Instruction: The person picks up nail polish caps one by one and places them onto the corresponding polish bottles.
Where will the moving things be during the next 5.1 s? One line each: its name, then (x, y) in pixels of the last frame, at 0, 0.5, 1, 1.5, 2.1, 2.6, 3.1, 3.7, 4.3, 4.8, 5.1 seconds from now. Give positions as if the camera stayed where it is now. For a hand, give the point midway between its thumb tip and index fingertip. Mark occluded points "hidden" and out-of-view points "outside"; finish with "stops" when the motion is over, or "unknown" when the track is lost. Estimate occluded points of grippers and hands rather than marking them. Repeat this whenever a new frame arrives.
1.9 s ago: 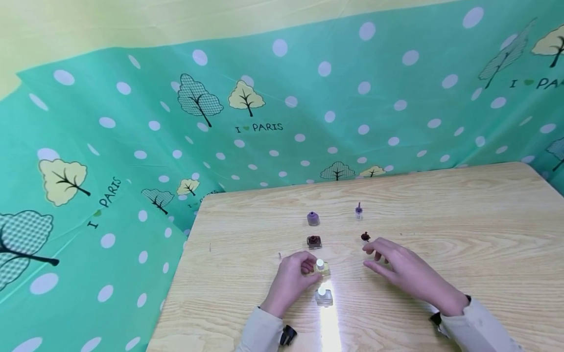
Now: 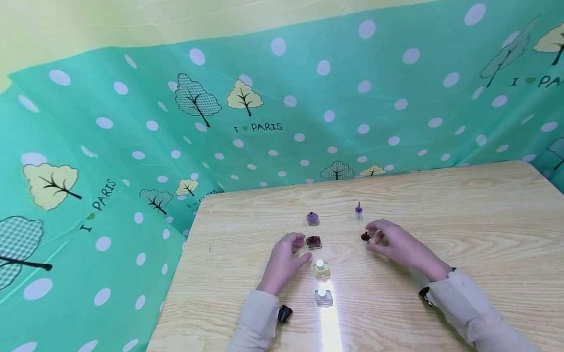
white cap with dark red brush: (366, 238) (366, 238) (366, 239) (365, 238) (362, 236) (362, 234) (353, 239) (347, 239) (340, 241) stops
left hand: (305, 247) (309, 246) (311, 246) (309, 247) (308, 245) (310, 243) (315, 246) (318, 248) (323, 249) stops
right hand: (365, 240) (362, 241) (360, 245) (359, 246) (356, 242) (358, 242) (349, 243) (344, 244) (339, 245) stops

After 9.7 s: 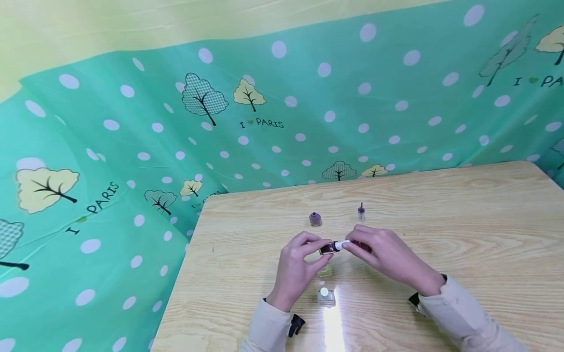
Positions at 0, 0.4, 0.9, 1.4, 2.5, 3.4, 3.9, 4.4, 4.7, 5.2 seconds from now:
dark red nail polish bottle: (327, 248) (326, 247) (326, 247) (324, 242) (317, 233) (320, 240) stops
white cap with dark red brush: (341, 245) (338, 244) (338, 243) (336, 237) (320, 228) (321, 234) stops
left hand: (330, 251) (328, 248) (329, 249) (327, 244) (313, 236) (315, 243) (314, 245) (307, 237) (308, 231) (309, 223)
right hand: (343, 250) (340, 249) (339, 248) (338, 242) (346, 236) (357, 235) (360, 232) (362, 225) (362, 220) (359, 220)

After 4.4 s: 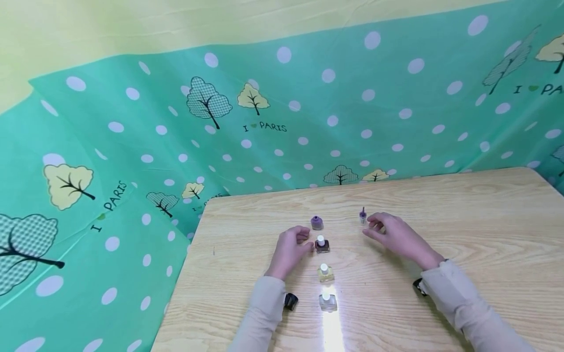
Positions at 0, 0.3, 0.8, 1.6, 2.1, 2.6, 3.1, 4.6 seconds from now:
purple nail polish bottle: (317, 223) (317, 223) (317, 223) (316, 222) (313, 218) (313, 218) (315, 223) (319, 235)
white cap with purple brush: (363, 217) (363, 217) (363, 217) (361, 217) (363, 218) (362, 218) (360, 222) (354, 234)
left hand: (309, 240) (310, 234) (311, 227) (314, 226) (311, 223) (311, 223) (313, 226) (316, 239)
right hand: (364, 229) (365, 224) (361, 223) (358, 227) (361, 228) (360, 226) (360, 230) (351, 239)

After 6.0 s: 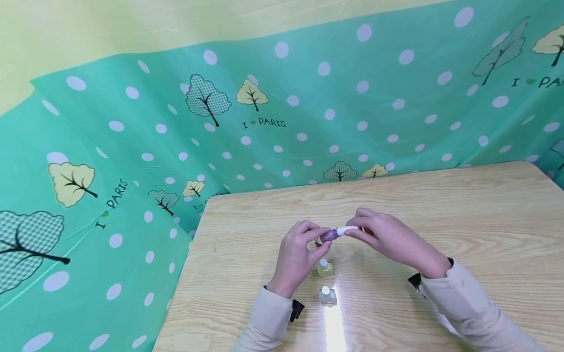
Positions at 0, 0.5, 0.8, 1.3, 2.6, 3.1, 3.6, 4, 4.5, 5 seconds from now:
right hand: (344, 236) (343, 234) (345, 236) (348, 234) (355, 240) (353, 237) (355, 240) (354, 240) (350, 236) (349, 238)

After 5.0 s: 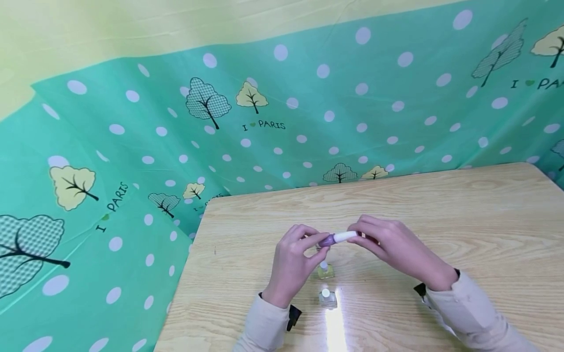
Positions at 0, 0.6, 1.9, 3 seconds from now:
purple nail polish bottle: (326, 242) (328, 242) (321, 230) (310, 227)
white cap with purple brush: (345, 236) (345, 237) (337, 225) (311, 218)
left hand: (327, 243) (328, 244) (322, 231) (310, 229)
right hand: (349, 240) (349, 242) (340, 229) (354, 231)

